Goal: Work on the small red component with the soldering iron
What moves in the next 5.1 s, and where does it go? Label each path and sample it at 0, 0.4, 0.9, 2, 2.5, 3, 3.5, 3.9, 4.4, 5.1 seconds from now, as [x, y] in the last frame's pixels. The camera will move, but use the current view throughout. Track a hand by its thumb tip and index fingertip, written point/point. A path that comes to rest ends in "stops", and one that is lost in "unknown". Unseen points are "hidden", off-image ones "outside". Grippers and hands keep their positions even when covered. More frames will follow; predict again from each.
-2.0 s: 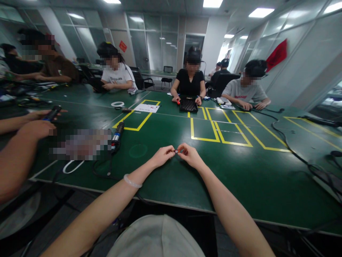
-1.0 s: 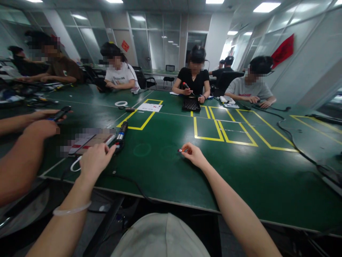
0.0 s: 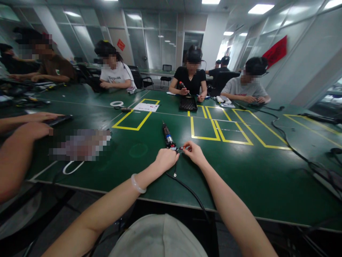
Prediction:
black corded soldering iron with blue label: [169, 138] [174, 140] [175, 141] [176, 141] [169, 141] [134, 134] [126, 131] [125, 131] stops
left hand: [179, 154]/[172, 156] [179, 157]/[173, 160] [181, 159]/[175, 162] [181, 148]/[182, 144] [176, 150]/[177, 151] [139, 144]/[142, 141] [130, 141]/[127, 139] [129, 139]/[125, 138] [175, 147]/[177, 146] [178, 152]/[180, 148]

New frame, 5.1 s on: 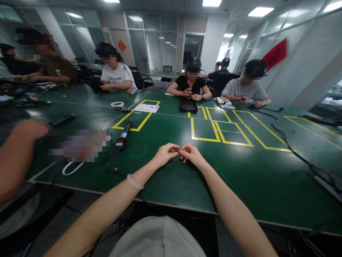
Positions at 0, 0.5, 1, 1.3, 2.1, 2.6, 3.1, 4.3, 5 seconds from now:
black corded soldering iron with blue label: [123, 135] [123, 135] [123, 135] [123, 135] [123, 135] [123, 135] [123, 135] [123, 135] [133, 135]
left hand: [179, 153]/[180, 149] [179, 153]/[178, 150] [178, 152]/[178, 154] [178, 152]/[177, 154] [177, 152]/[176, 155] [177, 153]/[176, 154] [176, 153]/[175, 155] [159, 147]/[159, 147] [143, 146]/[137, 150]

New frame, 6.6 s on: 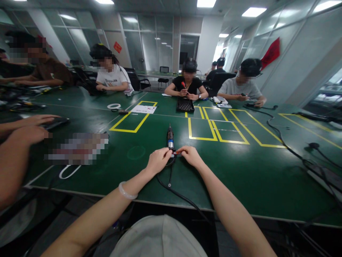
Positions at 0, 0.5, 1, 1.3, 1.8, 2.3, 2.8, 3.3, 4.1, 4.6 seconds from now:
black corded soldering iron with blue label: [170, 143] [168, 141] [142, 138] [122, 136] [115, 135] stops
left hand: [172, 151]/[170, 157] [176, 153]/[177, 153] [149, 150]/[149, 151] [126, 147]/[127, 146] [118, 144]/[112, 143] [163, 142]/[166, 142] [174, 146]/[176, 149] [175, 150]/[173, 156] [174, 152]/[173, 156] [171, 151]/[172, 154]
right hand: [184, 153]/[177, 153] [183, 152]/[177, 150] [182, 150]/[178, 149] [182, 151]/[177, 149] [182, 151]/[178, 150] [178, 151]/[176, 152] [178, 150]/[178, 151] [176, 154]/[178, 149] stops

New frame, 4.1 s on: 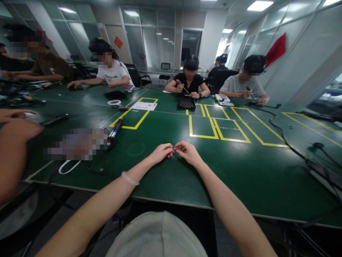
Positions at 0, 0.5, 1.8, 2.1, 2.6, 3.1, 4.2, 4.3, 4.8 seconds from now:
black corded soldering iron with blue label: [113, 133] [113, 133] [130, 134] [154, 138] [168, 141] [169, 141] [156, 137] [147, 136] [121, 131]
left hand: [174, 149]/[173, 153] [171, 148]/[172, 151] [146, 144]/[141, 149] [168, 153]/[162, 157] [175, 161]/[170, 164] [175, 161]/[170, 164] [162, 150]/[163, 149] [154, 148]/[155, 147] [124, 142]/[126, 137]

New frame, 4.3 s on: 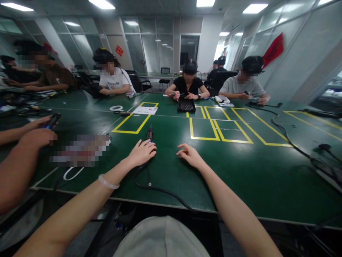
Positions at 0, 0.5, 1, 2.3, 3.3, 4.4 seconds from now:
black corded soldering iron with blue label: [149, 141] [124, 136] [123, 134] [120, 139] [120, 139] [128, 137]
left hand: [156, 152]/[157, 151] [126, 146]/[128, 142] [125, 147]/[122, 143] [177, 154]/[180, 150] [171, 153]/[172, 151] [139, 149]/[135, 153]

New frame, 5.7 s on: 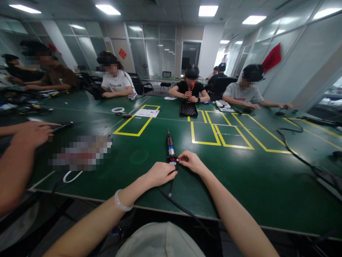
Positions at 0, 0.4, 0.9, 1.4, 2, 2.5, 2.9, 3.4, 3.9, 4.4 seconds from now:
black corded soldering iron with blue label: [171, 150] [170, 150] [171, 148] [170, 148] [170, 148] [157, 145] [133, 141] [125, 140] stops
left hand: [177, 173]/[171, 176] [176, 173]/[170, 176] [176, 158]/[178, 151] [178, 162]/[177, 162] [176, 162]/[176, 163] [161, 159]/[161, 160] [139, 154]/[138, 155] [125, 152]/[125, 147] [142, 146]/[142, 146] [181, 155]/[183, 151]
right hand: [180, 162]/[179, 160] [180, 162]/[178, 160] [179, 162]/[179, 161] [183, 160]/[177, 161] [182, 159]/[178, 160] [182, 159]/[179, 160] [182, 159]/[179, 160] [181, 160]/[178, 160] [181, 159]/[178, 160] [181, 155]/[181, 157]

